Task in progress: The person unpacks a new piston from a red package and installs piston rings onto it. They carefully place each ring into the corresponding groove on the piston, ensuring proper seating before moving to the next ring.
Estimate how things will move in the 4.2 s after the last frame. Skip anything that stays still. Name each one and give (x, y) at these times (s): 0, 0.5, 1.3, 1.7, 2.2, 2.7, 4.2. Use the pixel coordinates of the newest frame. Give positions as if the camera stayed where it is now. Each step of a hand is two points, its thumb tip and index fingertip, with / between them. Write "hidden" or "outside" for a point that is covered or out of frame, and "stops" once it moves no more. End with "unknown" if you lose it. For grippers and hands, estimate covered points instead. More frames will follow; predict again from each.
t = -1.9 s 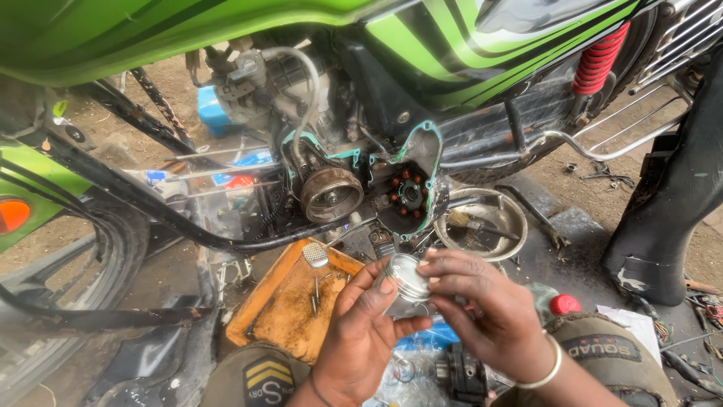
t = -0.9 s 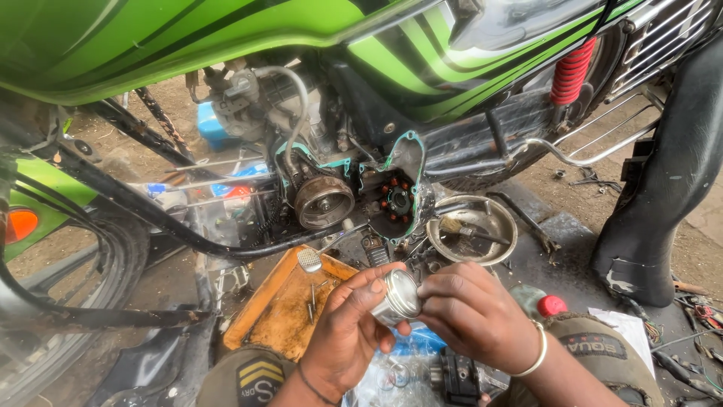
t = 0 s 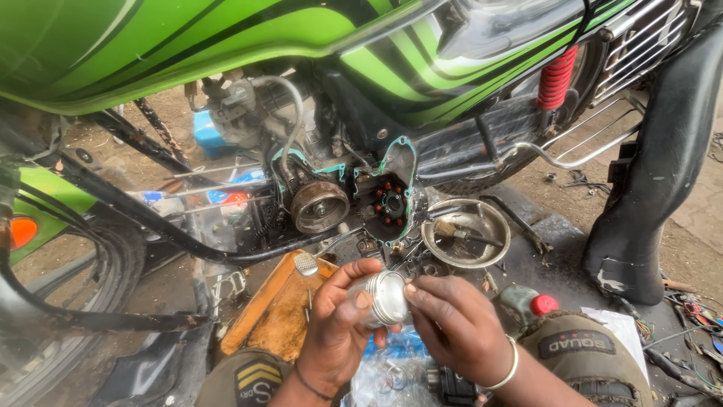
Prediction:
silver piston with rings: (382, 300) (399, 318) (401, 338) (399, 346) (399, 337) (397, 339) (398, 309)
left hand: (366, 297)/(380, 268) (404, 341)/(404, 296) (405, 361)/(410, 320) (401, 367)/(408, 333) (403, 349)/(411, 315) (401, 356)/(408, 324) (410, 330)/(394, 294)
right hand: (412, 305)/(412, 285) (428, 306)/(428, 290) (435, 331)/(430, 314) (430, 338)/(427, 326) (436, 333)/(430, 319) (431, 342)/(427, 328) (418, 316)/(423, 308)

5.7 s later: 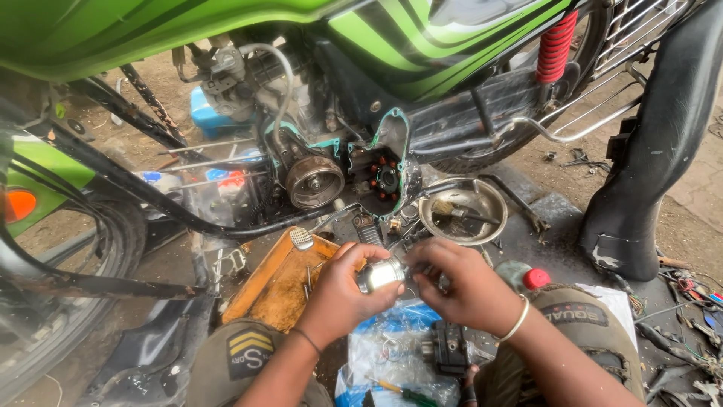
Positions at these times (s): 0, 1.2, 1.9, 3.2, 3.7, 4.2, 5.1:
silver piston with rings: (383, 275) (382, 284) (383, 285) (404, 297) stops
left hand: (398, 292)/(386, 259) (398, 296)/(385, 260) (398, 303)/(384, 261) (417, 333)/(393, 274) (416, 334)/(393, 274) (413, 334)/(391, 274) (408, 331)/(392, 269)
right hand: (416, 283)/(410, 263) (406, 287)/(404, 273) (404, 287)/(403, 274) (425, 330)/(407, 272) stops

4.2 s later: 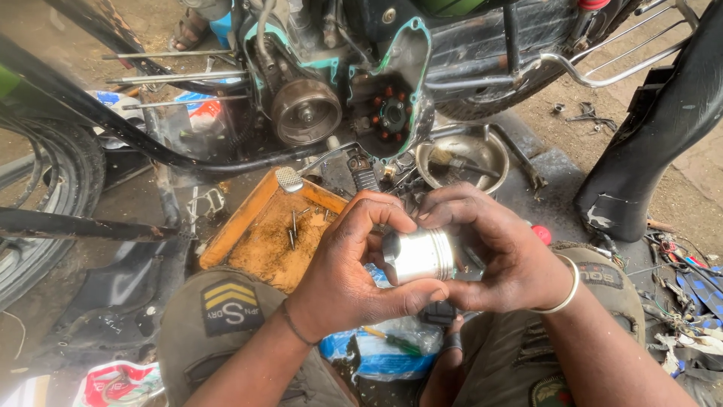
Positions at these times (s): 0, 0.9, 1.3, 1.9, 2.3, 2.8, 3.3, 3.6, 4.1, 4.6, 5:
silver piston with rings: (419, 256) (417, 253) (417, 250) (408, 236) (404, 236) (403, 234) (405, 237) (404, 237) (411, 249) stops
left hand: (434, 298)/(408, 228) (428, 295)/(407, 223) (428, 292)/(398, 219) (406, 273)/(404, 250) (397, 264)/(407, 243) (395, 264)/(404, 244) (397, 266)/(400, 246) (398, 268)/(401, 248) (401, 282)/(414, 261) (398, 288)/(414, 263) (400, 278)/(409, 259)
right hand: (442, 295)/(427, 226) (437, 296)/(425, 225) (435, 292)/(423, 222) (421, 278)/(421, 210) (418, 279)/(427, 213) (414, 277)/(430, 214) (414, 282)/(431, 216) (412, 285)/(431, 219) (416, 294)/(438, 234) stops

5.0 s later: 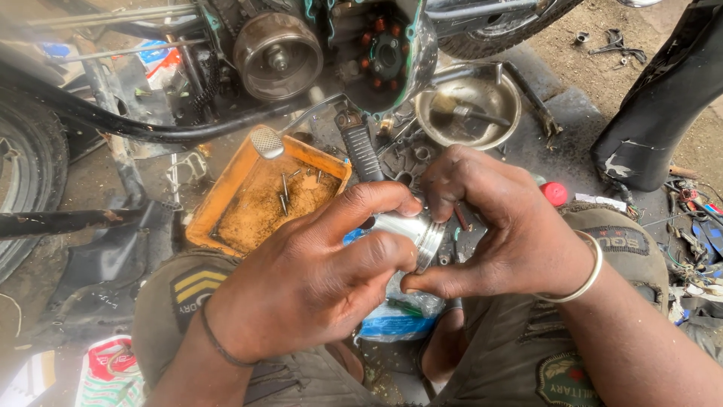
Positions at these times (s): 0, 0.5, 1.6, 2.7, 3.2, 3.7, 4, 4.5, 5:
left hand: (393, 276)/(403, 255) (396, 274)/(407, 255) (391, 268)/(392, 237) (395, 262)/(385, 240) (407, 281)/(382, 242) (390, 269)/(386, 242) (392, 271)/(389, 240) (387, 273)/(392, 241) (385, 268)/(388, 247)
right hand: (413, 293)/(443, 221) (416, 291)/(442, 220) (418, 290)/(440, 214) (423, 299)/(427, 223) (414, 293)/(423, 218) (419, 300)/(428, 221) stops

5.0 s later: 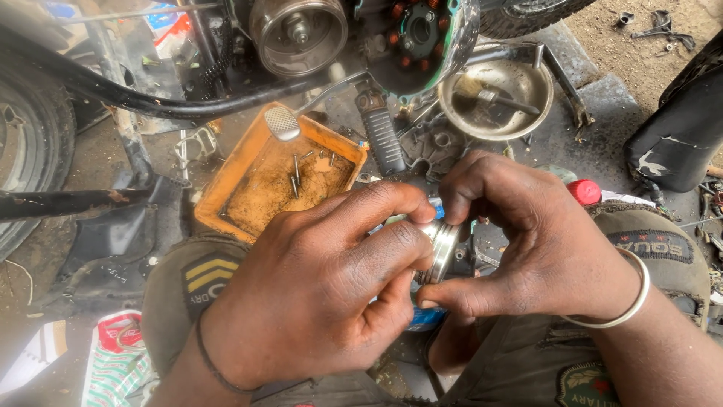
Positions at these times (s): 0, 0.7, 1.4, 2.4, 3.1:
silver piston with rings: (430, 250) (429, 249) (432, 246) (439, 253) (323, 215)
left hand: (407, 275)/(412, 254) (405, 276)/(408, 260) (410, 280)/(415, 258) (420, 294)/(434, 236) (277, 183)/(338, 192)
right hand: (437, 308)/(456, 224) (433, 305)/(457, 221) (442, 300)/(454, 221) (459, 313)/(463, 219) (382, 248)/(343, 171)

